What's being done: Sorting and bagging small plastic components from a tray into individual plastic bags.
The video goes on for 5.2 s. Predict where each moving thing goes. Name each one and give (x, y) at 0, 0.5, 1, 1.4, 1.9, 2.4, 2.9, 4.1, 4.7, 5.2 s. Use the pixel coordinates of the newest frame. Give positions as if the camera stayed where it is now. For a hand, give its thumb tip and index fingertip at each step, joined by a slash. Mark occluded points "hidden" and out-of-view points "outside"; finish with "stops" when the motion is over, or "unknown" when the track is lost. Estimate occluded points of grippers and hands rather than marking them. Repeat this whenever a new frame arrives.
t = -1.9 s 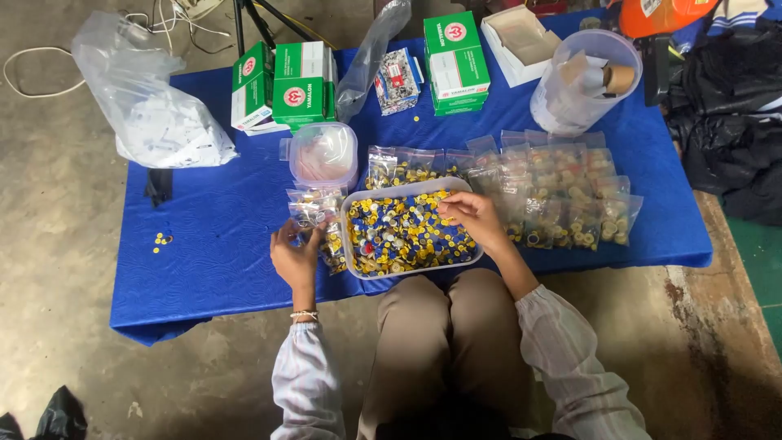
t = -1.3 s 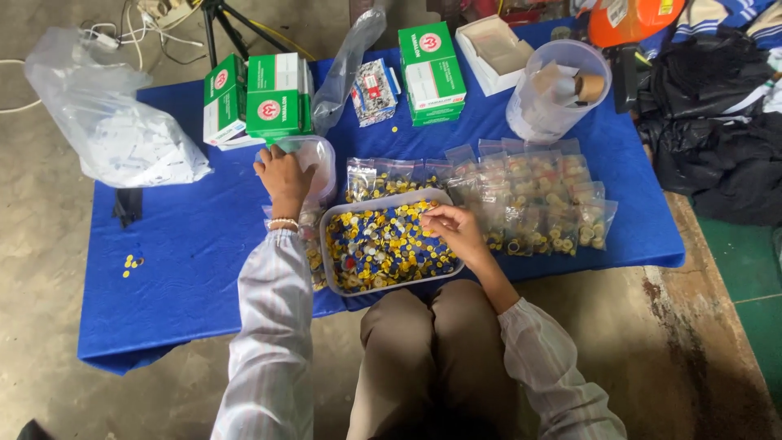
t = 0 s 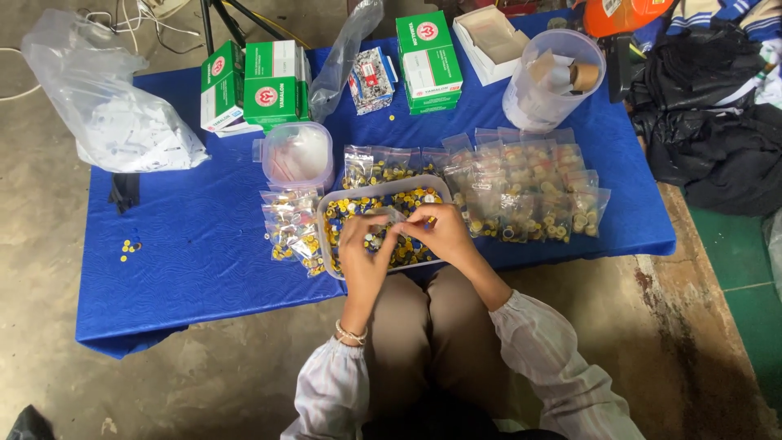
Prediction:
small clear zip bag: (389, 220) (391, 230) (387, 227) (394, 226) (390, 222) (377, 220) (321, 237) (375, 224) stops
left hand: (400, 224)/(388, 219) (389, 232)/(388, 237) (380, 240)/(379, 209) (405, 236)/(388, 200) (400, 227)/(382, 202) (391, 218)/(373, 200) (342, 238)/(311, 217) (395, 225)/(372, 212) (387, 222)/(352, 197) (385, 222)/(356, 199)
right hand: (399, 223)/(402, 223) (404, 226)/(401, 222) (408, 219)/(397, 227) (411, 219)/(400, 221) (395, 223)/(392, 216) (377, 225)/(379, 209) (377, 233)/(385, 228) (379, 217)/(376, 197) (380, 208)/(371, 204) (384, 205)/(379, 208)

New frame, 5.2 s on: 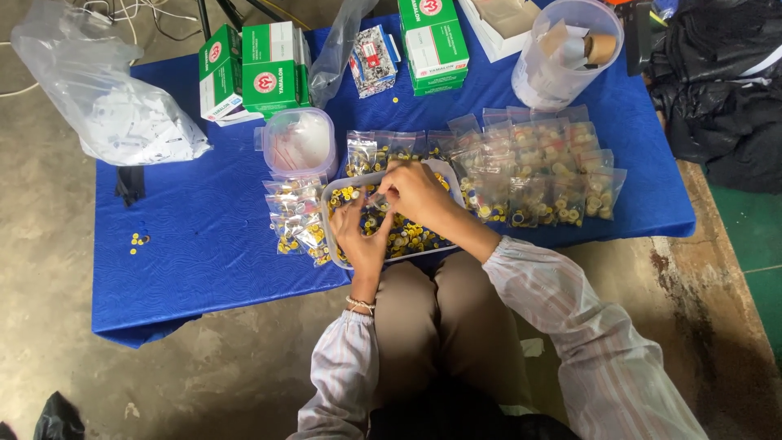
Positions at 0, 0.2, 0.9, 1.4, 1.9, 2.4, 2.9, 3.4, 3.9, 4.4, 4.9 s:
small clear zip bag: (375, 210) (374, 206) (353, 211) (362, 213) (382, 210) (379, 208) (353, 205) (356, 206) (375, 206) stops
left hand: (389, 210)/(359, 186) (391, 206)/(361, 184) (373, 210)/(345, 194) (379, 211)/(355, 193) (397, 209)/(374, 187) (391, 210)/(362, 183) (369, 205)/(341, 185) (372, 208)/(347, 188) (386, 207)/(365, 188) (391, 208)/(374, 193) (392, 209)/(363, 185)
right hand: (389, 193)/(383, 195) (386, 191)/(382, 194) (390, 232)/(394, 230) (405, 235)/(396, 223) (383, 199)/(378, 185) (380, 194)/(373, 188) (399, 206)/(399, 189) (387, 222)/(382, 206) (405, 197)/(398, 186) (377, 199)/(370, 192) (378, 197)/(367, 184)

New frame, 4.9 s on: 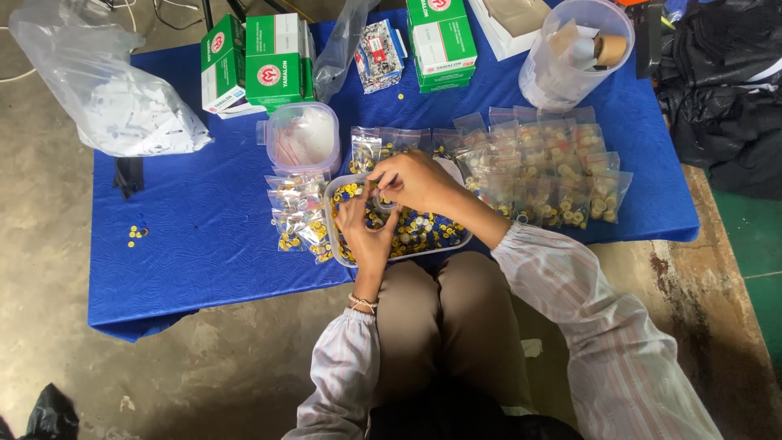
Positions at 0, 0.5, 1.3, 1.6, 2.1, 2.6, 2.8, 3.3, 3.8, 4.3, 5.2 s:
small clear zip bag: (380, 208) (361, 205) (376, 206) (382, 206) (378, 204) (369, 206) (374, 206) (382, 206) (375, 205) (264, 251) hidden
left hand: (397, 207)/(368, 183) (376, 207)/(352, 187) (391, 207)/(368, 187) (396, 203)/(376, 185) (392, 207)/(357, 177) (392, 203)/(363, 181) (391, 207)/(365, 185) (395, 207)/(372, 185) (395, 205)/(361, 178) (288, 244)/(247, 233) (308, 155)/(288, 142)
right hand: (384, 195)/(373, 182) (415, 214)/(418, 215) (402, 193)/(395, 190) (382, 194)/(375, 183) (406, 185)/(398, 173) (393, 239)/(391, 227) (406, 231)/(402, 220) (385, 195)/(378, 185) (395, 171)/(395, 165) (424, 183)/(422, 178) (422, 187)/(418, 184)

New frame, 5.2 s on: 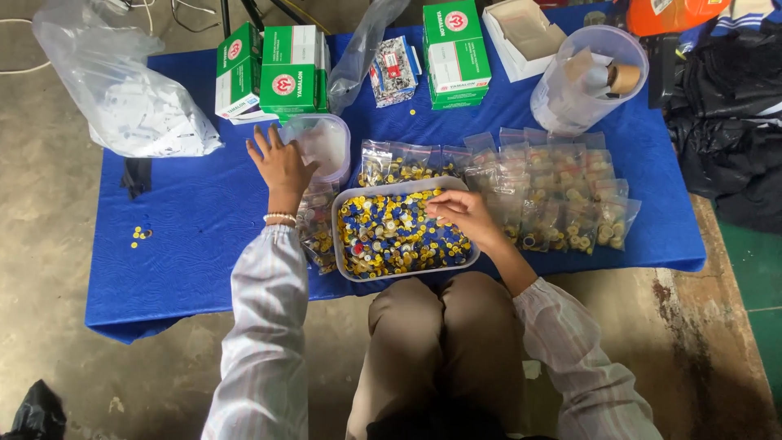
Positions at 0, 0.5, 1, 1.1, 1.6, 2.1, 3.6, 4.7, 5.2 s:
small clear zip bag: hidden (314, 156) (410, 222) (396, 230) (393, 231) (403, 222) (394, 230) (379, 233) (386, 227)
left hand: (317, 167)/(297, 153) (334, 166)/(336, 170) (394, 237)/(400, 229) (395, 237)/(398, 232) (405, 240)/(402, 243) (408, 235)/(405, 240) (402, 231)/(388, 225) (393, 235)/(378, 214) (403, 224)/(385, 208)
right hand: (431, 206)/(427, 203) (417, 211)/(413, 203) (404, 219)/(406, 190) (400, 213)/(423, 173) (401, 237)/(393, 230) (421, 213)/(410, 222) (392, 231)/(400, 218) (416, 243)/(410, 228) (401, 219)/(397, 199)

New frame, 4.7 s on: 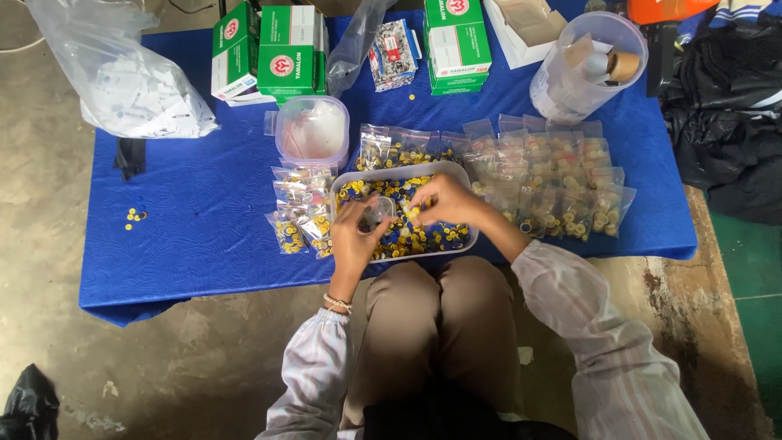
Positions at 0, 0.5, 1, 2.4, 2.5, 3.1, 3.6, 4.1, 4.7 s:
small clear zip bag: (378, 214) (384, 208) (364, 204) (394, 207) (394, 209) (392, 209) (376, 202) (380, 204) (390, 208)
left hand: (391, 217)/(376, 195) (402, 205)/(384, 189) (388, 208)/(366, 187) (406, 211)/(390, 192) (408, 213)/(392, 192) (407, 210)/(392, 195) (396, 203)/(377, 189) (397, 209)/(377, 190) (405, 207)/(389, 196)
right hand: (414, 225)/(408, 210) (400, 201)/(396, 180) (409, 196)/(402, 193) (412, 204)/(404, 190) (407, 206)/(399, 192) (407, 198)/(407, 191) (428, 212)/(426, 214) (410, 235)/(404, 220) (406, 198)/(400, 183)

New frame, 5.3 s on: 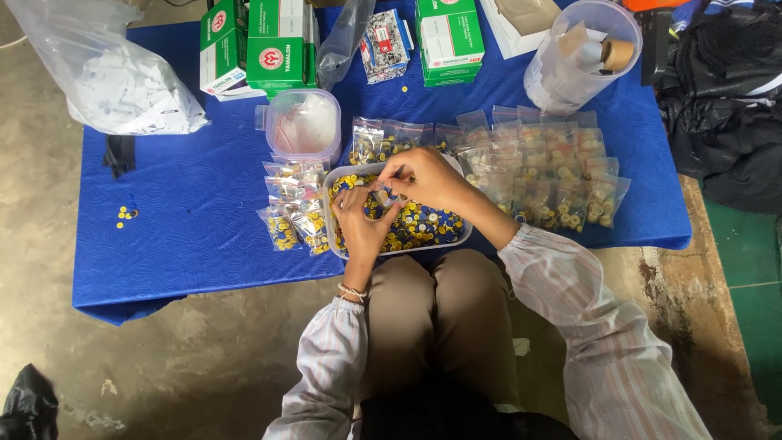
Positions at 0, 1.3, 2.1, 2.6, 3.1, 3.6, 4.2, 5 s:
small clear zip bag: (381, 202) (270, 246) (282, 239) (283, 241) stops
small clear zip bag: hidden hidden hidden hidden (282, 119) (392, 192) (390, 206) (369, 204)
left hand: (397, 203)/(378, 188) (265, 235)/(264, 236) (308, 244)/(254, 226) (277, 153)/(270, 162) (292, 132)/(287, 135) (405, 204)/(395, 182) (397, 209)/(388, 197) (402, 213)/(400, 223)
right hand: (387, 182)/(378, 181) (418, 182)/(413, 175) (439, 195)/(433, 189) (438, 194)/(435, 189) (438, 194)/(435, 188) (399, 195)/(402, 186) (394, 209)/(394, 194) (401, 203)/(397, 194)

